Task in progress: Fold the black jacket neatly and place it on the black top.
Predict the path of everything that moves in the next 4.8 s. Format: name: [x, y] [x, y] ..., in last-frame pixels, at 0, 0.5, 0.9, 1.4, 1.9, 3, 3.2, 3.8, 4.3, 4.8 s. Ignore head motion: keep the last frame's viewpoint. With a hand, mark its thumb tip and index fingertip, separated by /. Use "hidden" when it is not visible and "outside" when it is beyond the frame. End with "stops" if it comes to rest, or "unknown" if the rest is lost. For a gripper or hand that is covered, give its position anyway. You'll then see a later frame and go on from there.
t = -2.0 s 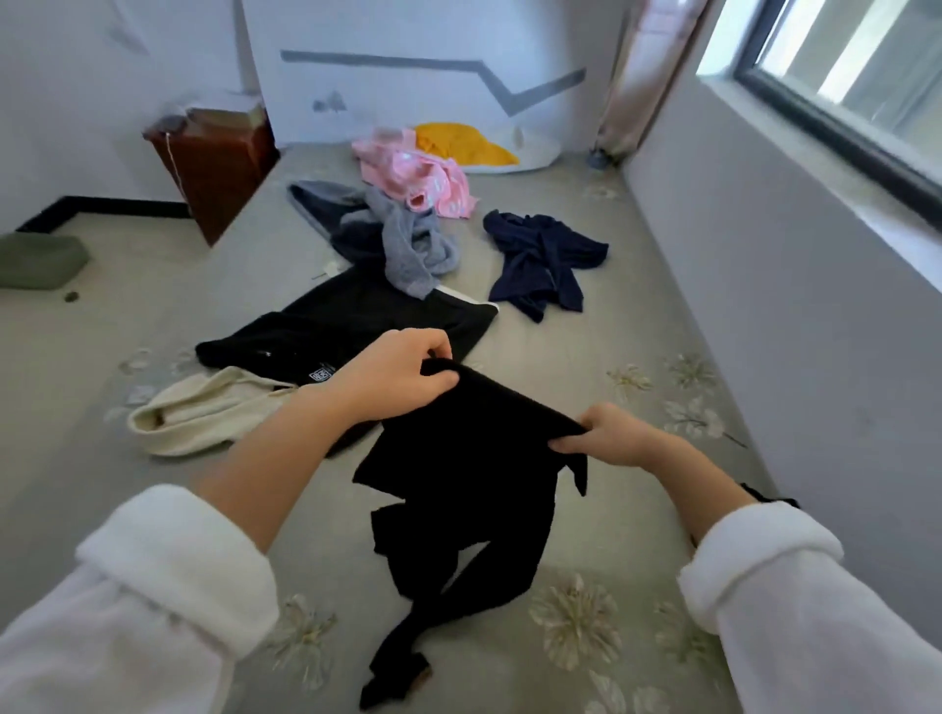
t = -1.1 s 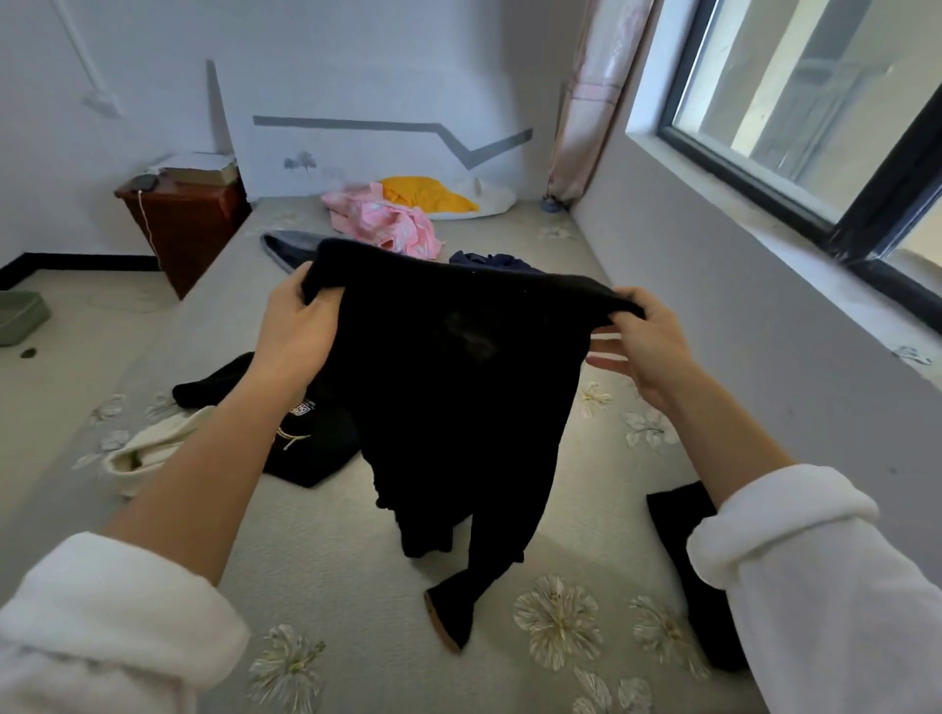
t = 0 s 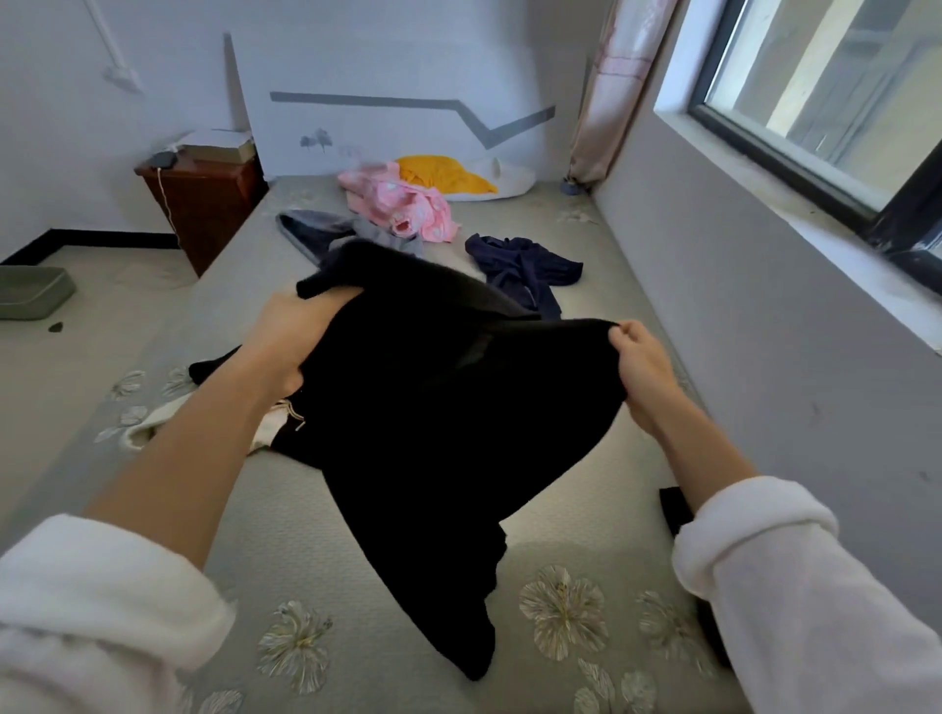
black jacket with orange lining: [449, 412] [474, 469] [474, 420] [520, 337] [484, 496] [486, 512] [486, 520] [476, 505] [476, 478] [478, 487]
left hand: [363, 287]/[365, 304] [292, 425]/[338, 393] [325, 327]/[331, 337] [362, 351]/[350, 306] [414, 636]/[397, 597] [447, 608]/[431, 591] [451, 534]/[442, 523] [448, 410]/[440, 398] [421, 377]/[418, 377] [416, 388]/[410, 392]
right hand: [606, 333]/[600, 343] [648, 454]/[641, 429] [634, 340]/[631, 342] [655, 350]/[650, 310] [610, 585]/[612, 557] [527, 592]/[547, 602] [521, 535]/[529, 539] [512, 402]/[512, 389] [537, 390]/[536, 388] [544, 398]/[551, 402]

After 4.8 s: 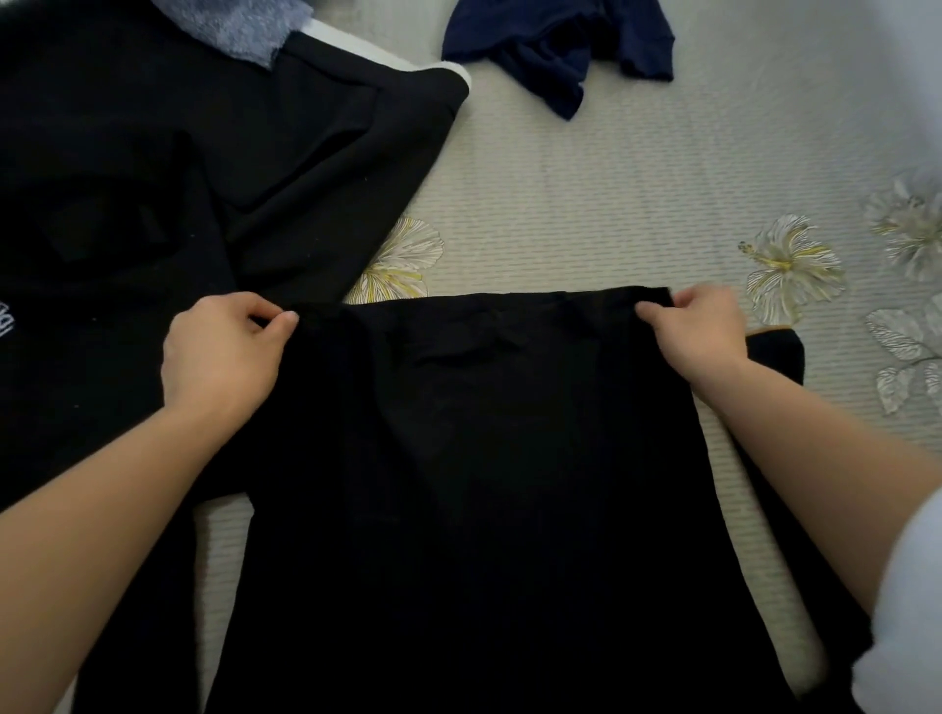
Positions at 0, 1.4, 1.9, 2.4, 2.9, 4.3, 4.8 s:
black jacket with orange lining: [478, 589] [462, 592] [537, 681] outside [510, 686] [525, 667] [507, 648]
left hand: [287, 300]/[277, 306] outside/[615, 699] outside outside outside/[595, 665] [372, 562]/[375, 572] [408, 479]/[403, 465]
right hand: [640, 302]/[661, 315] [834, 614]/[899, 603] outside outside outside outside outside

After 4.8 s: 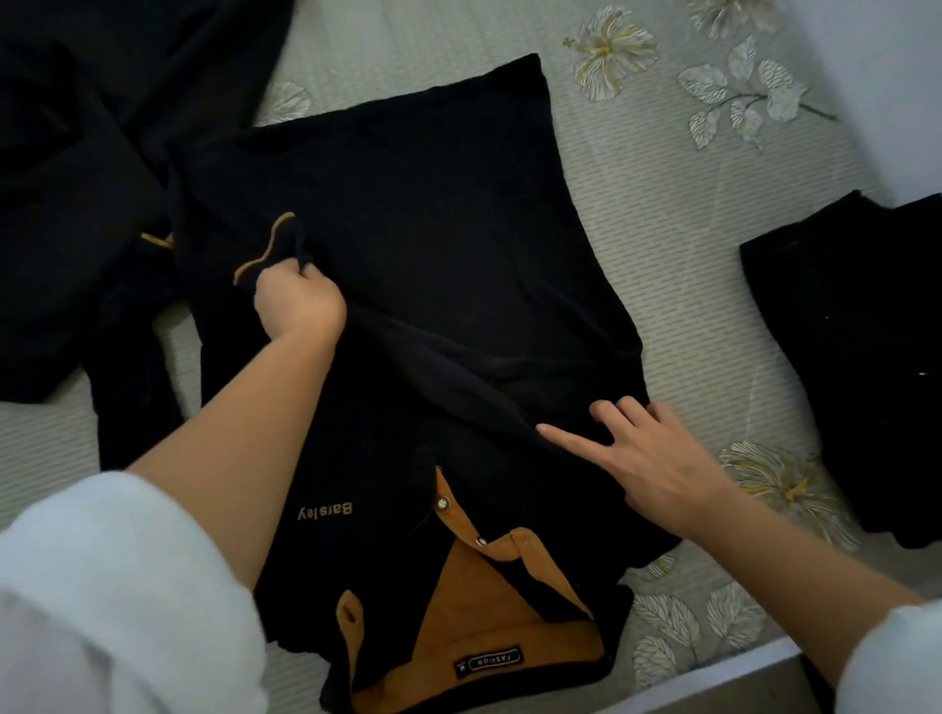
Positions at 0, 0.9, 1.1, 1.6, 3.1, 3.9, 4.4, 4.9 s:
black jacket with orange lining: [412, 368] [418, 358] [408, 360] [419, 367] [354, 384] [288, 380] [340, 406] [378, 392]
left hand: [307, 262]/[308, 264] [414, 363]/[406, 334] [622, 521]/[619, 490] [732, 581]/[727, 491] [157, 534]/[164, 543] [179, 596]/[85, 512] [294, 552]/[273, 477] [311, 555]/[292, 466]
right hand: [637, 467]/[553, 414] [596, 375]/[601, 362] [632, 369]/[616, 368] [664, 362]/[666, 367] [318, 505]/[310, 452] [151, 427]/[162, 418] [343, 327]/[342, 318] [371, 192]/[375, 180]

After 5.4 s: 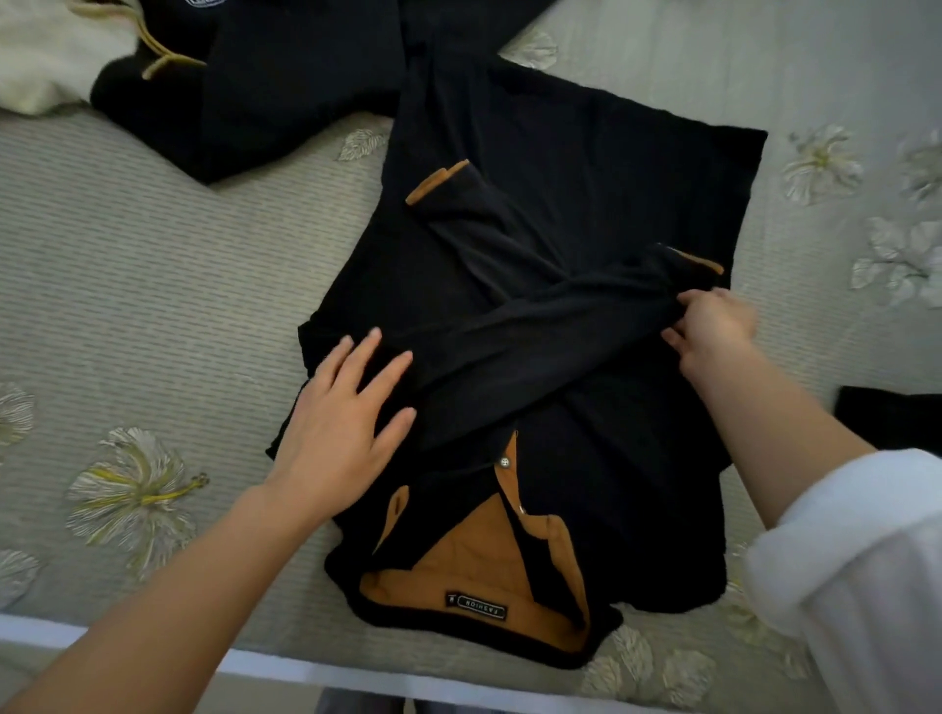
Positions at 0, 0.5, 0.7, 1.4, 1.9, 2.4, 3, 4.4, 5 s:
black jacket with orange lining: [530, 346] [531, 358] [533, 352] [503, 476] [525, 418] [510, 375] [512, 365] [458, 368] [404, 364]
left hand: [412, 404]/[402, 345] [350, 520]/[386, 454] [319, 546]/[396, 475] [378, 617]/[350, 639] [425, 339]/[458, 364] [374, 279]/[354, 262] [317, 416]/[280, 413] [374, 356]/[432, 352] [339, 443]/[316, 386]
right hand: [679, 300]/[695, 285] [634, 584]/[638, 505] [628, 641]/[596, 538] [622, 699]/[624, 713] [695, 410]/[689, 410] [676, 377]/[691, 374] [684, 490]/[676, 512] [512, 384]/[504, 339] [440, 319]/[485, 306]

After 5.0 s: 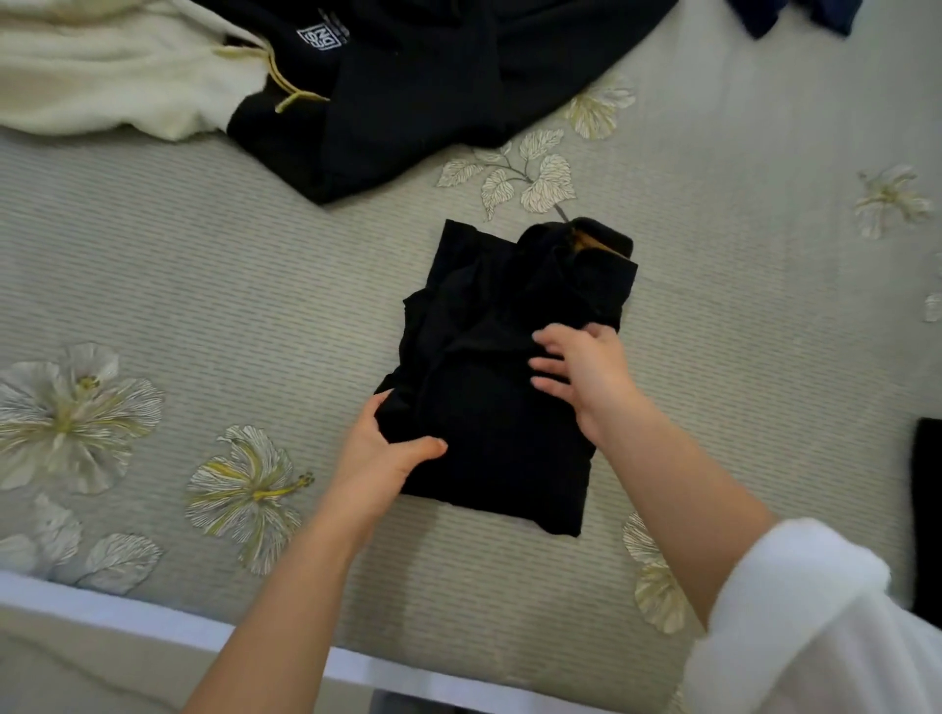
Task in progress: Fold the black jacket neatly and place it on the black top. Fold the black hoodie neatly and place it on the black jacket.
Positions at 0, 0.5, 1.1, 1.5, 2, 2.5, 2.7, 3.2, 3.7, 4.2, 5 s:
black jacket with orange lining: [500, 375] [483, 377] [493, 370] [490, 413] [460, 478] [470, 482] [473, 497] [773, 540] outside outside outside
left hand: [443, 448]/[417, 393] [387, 454]/[399, 413] [398, 438]/[362, 428] [384, 456]/[360, 442] [351, 519]/[311, 521] [370, 533]/[380, 557] [364, 528]/[369, 540] [700, 424]/[707, 423] outside outside [811, 433]/[795, 383]
right hand: [537, 334]/[571, 323] [499, 271]/[481, 254] [574, 357]/[611, 355] [569, 454]/[580, 460] [571, 446]/[592, 396] [575, 456]/[591, 448] [586, 506]/[578, 496] outside/[887, 573] outside outside [904, 553]/outside

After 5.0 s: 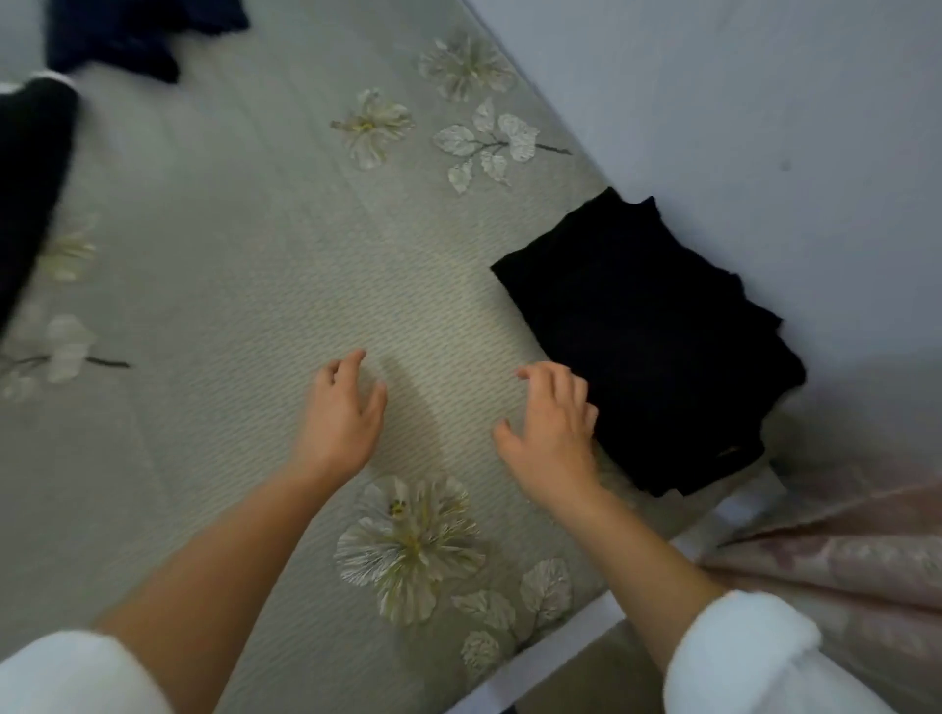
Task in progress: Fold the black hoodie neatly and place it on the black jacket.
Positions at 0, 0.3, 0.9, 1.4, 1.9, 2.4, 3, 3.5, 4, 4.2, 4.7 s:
black hoodie with cream hood: [26, 169] [26, 169] [26, 169] outside [52, 476] [79, 502] [33, 526] outside outside [76, 442] [93, 447]
left hand: [383, 379]/[358, 344] [174, 500]/[157, 461] outside outside outside outside outside outside outside outside [130, 622]/[148, 529]
right hand: [499, 411]/[517, 364] [284, 494]/[298, 443] outside outside [208, 477]/[214, 480] [220, 510]/[269, 418] [277, 458]/[254, 454] outside [48, 413]/[25, 444] [192, 490]/[180, 492] [400, 405]/[390, 385]

